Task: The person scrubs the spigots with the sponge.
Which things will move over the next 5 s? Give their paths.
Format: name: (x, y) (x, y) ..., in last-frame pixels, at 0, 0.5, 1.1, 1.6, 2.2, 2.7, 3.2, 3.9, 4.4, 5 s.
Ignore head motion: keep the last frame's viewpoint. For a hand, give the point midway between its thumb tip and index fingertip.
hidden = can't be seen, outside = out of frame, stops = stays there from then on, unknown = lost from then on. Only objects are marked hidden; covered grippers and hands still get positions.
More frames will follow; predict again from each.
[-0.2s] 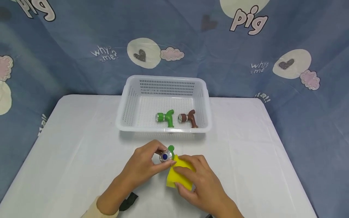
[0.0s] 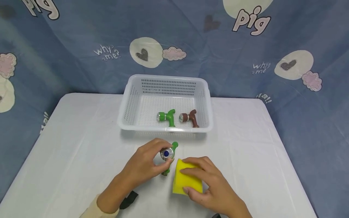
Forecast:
green spigot: (169, 157) (168, 162) (169, 171) (172, 164) (168, 174) (171, 171) (172, 168) stops
yellow sponge: (188, 177) (183, 161) (182, 154) (194, 146) (179, 157) (188, 156) (192, 154) (188, 148) (195, 148) (193, 153)
right hand: (176, 177) (175, 164) (173, 157) (183, 149) (171, 160) (182, 159) (185, 158) (179, 151) (185, 152) (183, 157)

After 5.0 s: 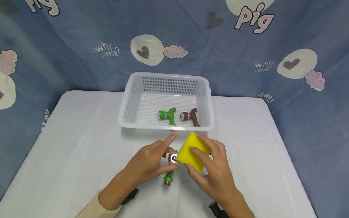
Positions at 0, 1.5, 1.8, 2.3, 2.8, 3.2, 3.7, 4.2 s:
green spigot: (172, 165) (173, 160) (173, 160) (174, 154) (174, 148) (157, 113) (153, 110) (152, 114)
yellow sponge: (193, 152) (195, 151) (189, 155) (193, 162) (191, 163) (202, 163) stops
left hand: (172, 152) (169, 149) (167, 151) (164, 146) (159, 141) (140, 111) (142, 105) (141, 110)
right hand: (183, 156) (185, 155) (182, 160) (185, 166) (188, 164) (199, 163) stops

